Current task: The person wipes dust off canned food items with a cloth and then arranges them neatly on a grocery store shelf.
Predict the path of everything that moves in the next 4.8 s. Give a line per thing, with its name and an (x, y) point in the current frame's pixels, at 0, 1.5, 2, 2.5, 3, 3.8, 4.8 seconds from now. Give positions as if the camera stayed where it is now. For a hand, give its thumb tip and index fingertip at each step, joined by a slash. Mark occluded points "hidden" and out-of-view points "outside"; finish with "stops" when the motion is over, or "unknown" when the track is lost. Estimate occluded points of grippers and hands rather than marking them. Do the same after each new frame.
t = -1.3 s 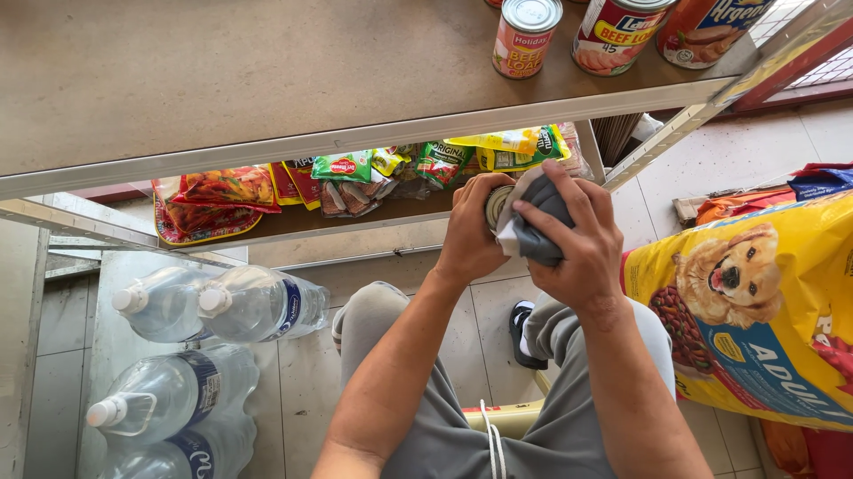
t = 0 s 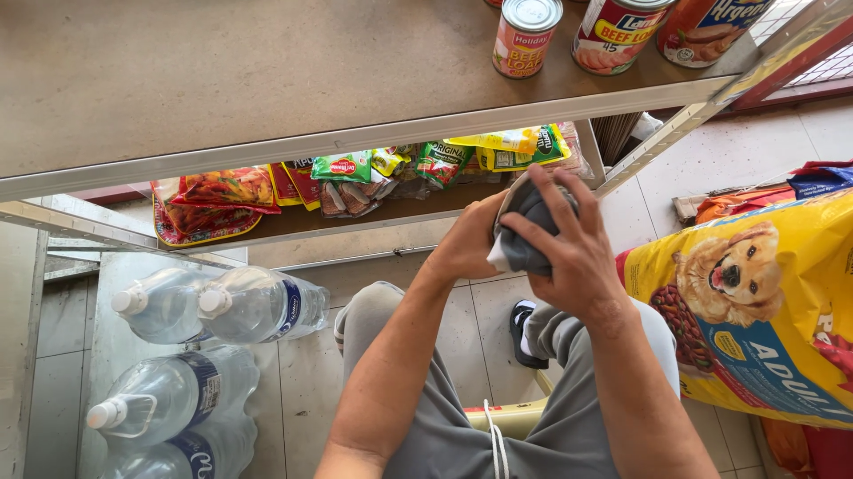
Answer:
green sardine can: (507, 213) (490, 208) (489, 204) (487, 207) (499, 208) stops
gray and white cloth: (530, 222) (510, 216) (508, 217) (517, 224) (526, 219) (534, 216) (534, 221)
left hand: (522, 264)/(526, 228) (515, 225)/(510, 175) (511, 220)/(509, 183) (505, 223)/(506, 184) (504, 233)/(519, 193) (511, 224)/(509, 185) (514, 226)/(495, 191)
right hand: (527, 246)/(501, 220) (512, 234)/(485, 201) (505, 241)/(477, 205) (513, 248)/(484, 226) (519, 238)/(494, 212) (525, 230)/(511, 209) (521, 239)/(507, 232)

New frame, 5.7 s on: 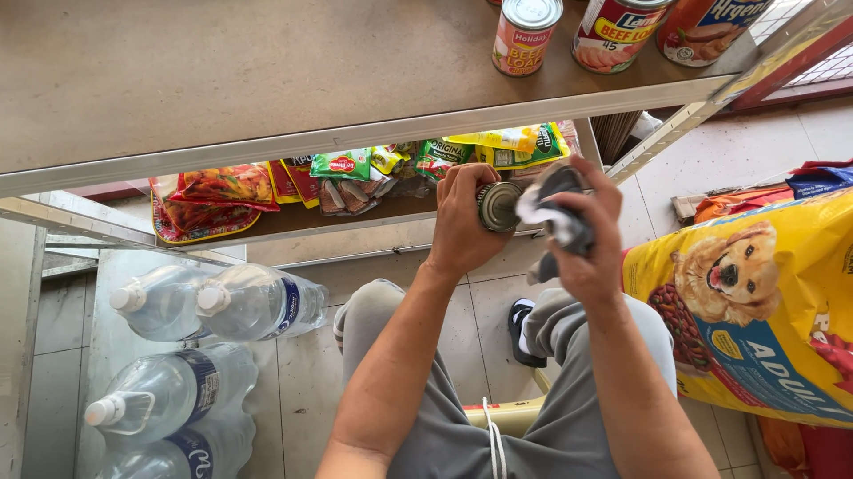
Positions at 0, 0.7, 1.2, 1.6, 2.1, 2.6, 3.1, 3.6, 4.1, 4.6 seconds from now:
green sardine can: (497, 206) (496, 202) (498, 201) (496, 207) (493, 205) (502, 186) (543, 224) (490, 189) (516, 210) (531, 232)
gray and white cloth: (556, 217) (514, 228) (529, 224) (544, 213) (539, 214) (574, 204) (580, 215) (530, 234) (559, 198) (572, 171)
left hand: (504, 219)/(490, 184) (515, 223)/(497, 182) (508, 216)/(492, 181) (507, 217)/(497, 184) (509, 216)/(495, 182) (525, 204)/(484, 156) (551, 233)/(553, 198) (482, 182)/(474, 161) (492, 185)/(507, 185) (498, 195)/(531, 223)
right hand: (546, 237)/(546, 199) (507, 248)/(493, 220) (514, 236)/(501, 219) (531, 225)/(517, 197) (530, 227)/(517, 197) (613, 189)/(590, 212) (575, 175)/(583, 193) (494, 226)/(527, 200) (543, 209)/(566, 178) (570, 179)/(566, 197)

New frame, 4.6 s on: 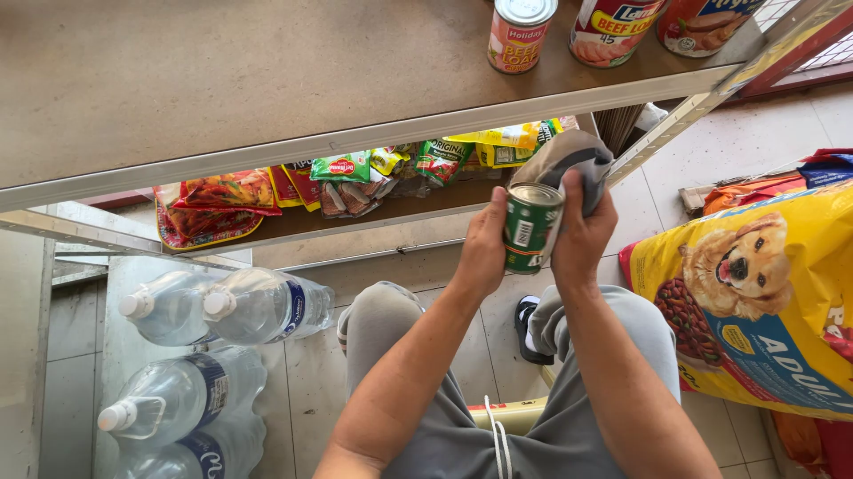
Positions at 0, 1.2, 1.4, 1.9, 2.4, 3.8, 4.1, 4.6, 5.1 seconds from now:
green sardine can: (529, 228) (492, 208) (501, 223) (504, 231) (497, 227) hidden (504, 222) (495, 219) (497, 215)
gray and white cloth: (569, 165) (515, 219) (541, 193) (544, 198) (530, 201) (506, 210) (542, 184) (525, 201) (519, 209)
left hand: (495, 191)/(529, 219) (463, 168)/(495, 181) (493, 175)/(510, 196) (498, 185)/(506, 214) (494, 177)/(507, 198) (488, 167)/(504, 189) (486, 182)/(505, 201) (482, 179)/(497, 204) (495, 171)/(511, 194)
right hand: (567, 173)/(563, 191) (485, 264)/(523, 163) (508, 186)/(535, 187) (510, 195)/(540, 191) (491, 212)/(529, 191) (475, 263)/(517, 166) (508, 196)/(540, 183) (490, 247)/(526, 178) (480, 263)/(516, 177)

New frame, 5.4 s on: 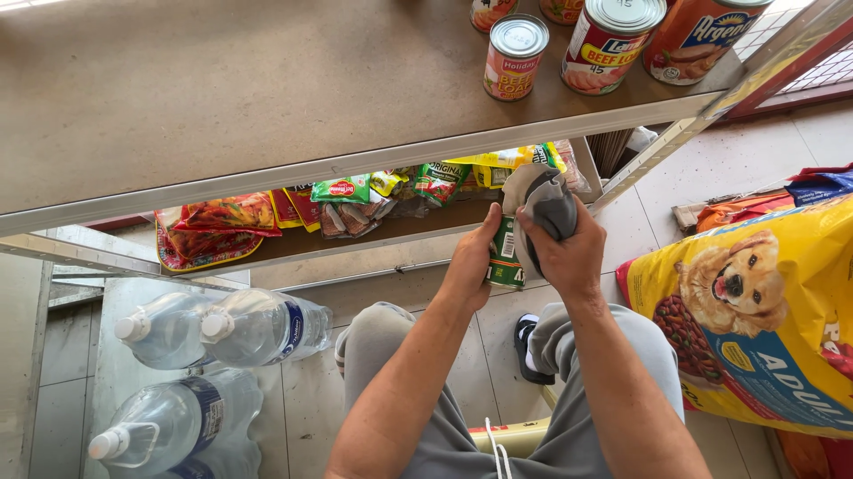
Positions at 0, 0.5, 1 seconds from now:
left hand: (493, 208)/(508, 232) (497, 212)/(512, 230) (512, 222)/(522, 236)

